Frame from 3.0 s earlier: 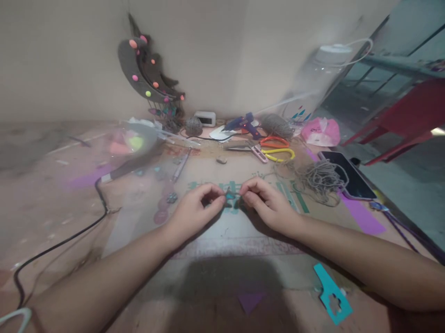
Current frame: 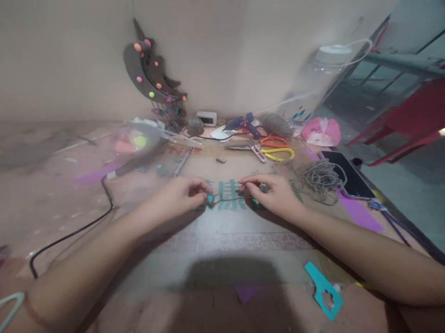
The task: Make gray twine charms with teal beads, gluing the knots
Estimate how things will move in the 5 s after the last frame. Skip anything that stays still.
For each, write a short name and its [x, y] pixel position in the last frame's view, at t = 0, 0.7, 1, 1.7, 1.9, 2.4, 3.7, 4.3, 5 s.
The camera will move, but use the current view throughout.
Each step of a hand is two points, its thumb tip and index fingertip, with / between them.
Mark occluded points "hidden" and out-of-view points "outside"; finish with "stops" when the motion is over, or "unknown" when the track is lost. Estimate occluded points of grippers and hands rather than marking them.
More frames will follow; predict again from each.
teal bead charm with gray twine: [210, 198] [197, 183] [196, 185] [190, 168] [197, 174] [199, 185] [197, 184] [194, 174] [220, 195]
pink thread snips: [258, 154] [258, 154] [249, 167] [224, 207] [225, 204] [224, 206] [226, 205] [223, 218] [227, 216]
left hand: [205, 197]/[212, 199] [194, 182]/[199, 184] [191, 183]/[199, 184] [189, 166]/[191, 166] [194, 174]/[196, 173] [201, 186]/[198, 185] [199, 185]/[197, 184] [195, 174]/[197, 167] [223, 189]/[222, 188]
right hand: [248, 185]/[239, 185] [258, 155]/[261, 149] [267, 145]/[267, 143] [219, 195]/[208, 204] [220, 191]/[209, 198] [219, 195]/[211, 202] [220, 195]/[217, 201] [225, 229]/[210, 213] [221, 194]/[224, 200]

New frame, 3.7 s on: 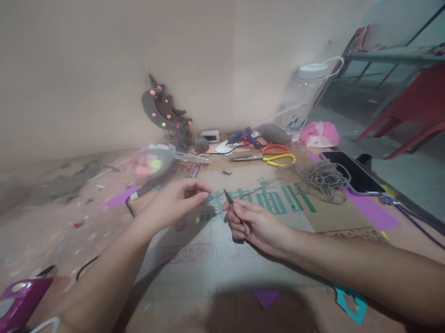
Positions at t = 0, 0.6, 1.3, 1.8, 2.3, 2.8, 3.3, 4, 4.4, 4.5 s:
teal bead charm with gray twine: [209, 196] [205, 188] [230, 204] [234, 195] [234, 202] [233, 204] [232, 200] stops
pink thread snips: [236, 213] [235, 224] [239, 223] stops
left hand: [210, 197]/[209, 196] [206, 188]/[207, 181] [232, 198]/[231, 197] [231, 203]/[231, 190] [233, 210]/[234, 200] [233, 207]/[233, 202] [227, 199]/[228, 197] [228, 197]/[232, 199] [232, 200]/[233, 217] [230, 199]/[234, 212]
right hand: [230, 204]/[227, 210] [238, 235]/[223, 221] [230, 202]/[234, 208] [235, 193]/[242, 201] [233, 200]/[240, 207] [232, 202]/[239, 208] [231, 200]/[239, 208] [233, 196]/[240, 200] stops

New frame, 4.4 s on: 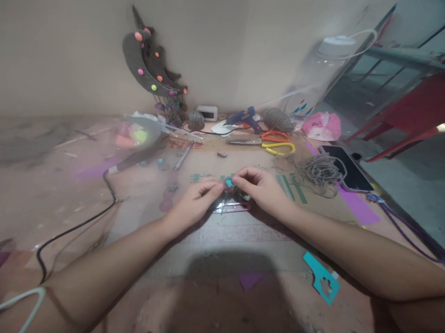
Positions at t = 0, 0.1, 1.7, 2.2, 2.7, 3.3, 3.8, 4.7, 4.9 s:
teal bead charm with gray twine: [229, 182] [229, 182] [224, 181] [216, 173] [221, 175] [240, 168] [241, 165] [252, 155] [237, 175]
left hand: [226, 183]/[225, 201] [224, 182]/[226, 196] [220, 184]/[220, 187] [214, 175]/[213, 181] [218, 178]/[217, 181] [195, 176]/[203, 176] [164, 159]/[174, 158] [217, 182]/[219, 180] [217, 182]/[222, 173]

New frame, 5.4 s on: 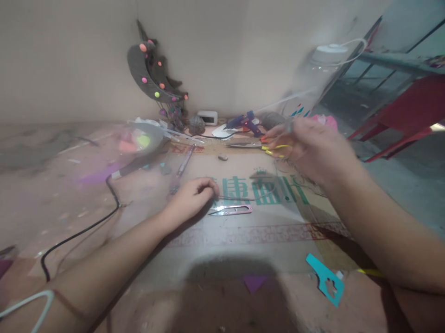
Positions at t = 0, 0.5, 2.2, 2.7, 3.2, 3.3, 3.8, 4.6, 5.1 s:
teal bead charm with gray twine: [247, 172] [252, 169] hidden hidden hidden [237, 196] [235, 191] [236, 179] [236, 179]
left hand: [210, 192]/[217, 195] [186, 165]/[188, 157] [217, 185]/[218, 186] [216, 181]/[217, 185] [213, 177]/[218, 181] [208, 175]/[214, 175] [212, 188]/[222, 192] [245, 279]/[246, 276] [241, 283]/[244, 288]
right hand: [292, 121]/[286, 134] [250, 162]/[250, 173] unknown

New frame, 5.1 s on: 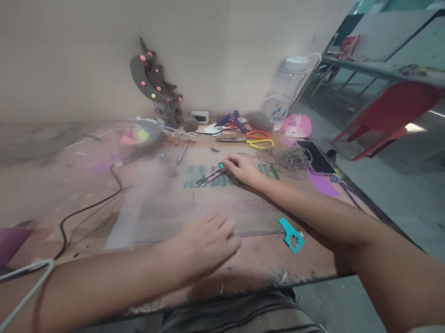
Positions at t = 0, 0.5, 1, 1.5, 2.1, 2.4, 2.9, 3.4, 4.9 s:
teal bead charm with gray twine: [222, 166] [223, 162] [224, 161] [223, 161] [224, 160] [223, 160] [228, 168] [228, 159] [231, 149]
printed cardboard work mat: [218, 193] [218, 187] [219, 188] [218, 188] [218, 189] [217, 188] [218, 190] [226, 187] [226, 187]
left hand: [223, 241]/[224, 244] [225, 241]/[228, 238] [241, 248]/[231, 240] [239, 251]/[231, 240] [225, 261]/[224, 246] [220, 249]/[219, 248] [232, 257]/[225, 250] [214, 162]/[222, 162] [217, 164]/[215, 164]
right hand: [224, 162]/[226, 168] [224, 159]/[228, 165] [225, 157]/[228, 163] [225, 157]/[228, 164] [225, 157]/[228, 164] [223, 158]/[226, 165] [228, 165]/[232, 171] [227, 155]/[232, 164] [243, 146]/[244, 148]

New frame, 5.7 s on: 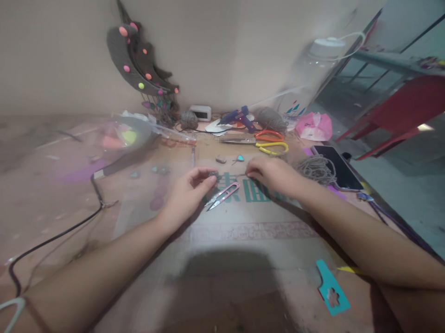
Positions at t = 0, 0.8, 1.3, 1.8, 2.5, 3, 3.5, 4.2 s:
blue hot glue gun: [237, 118] [237, 118] [237, 118] [245, 127] [265, 152] [264, 162] stops
right hand: [253, 174]/[250, 175] [236, 187]/[232, 183] [257, 135]/[258, 123] unknown

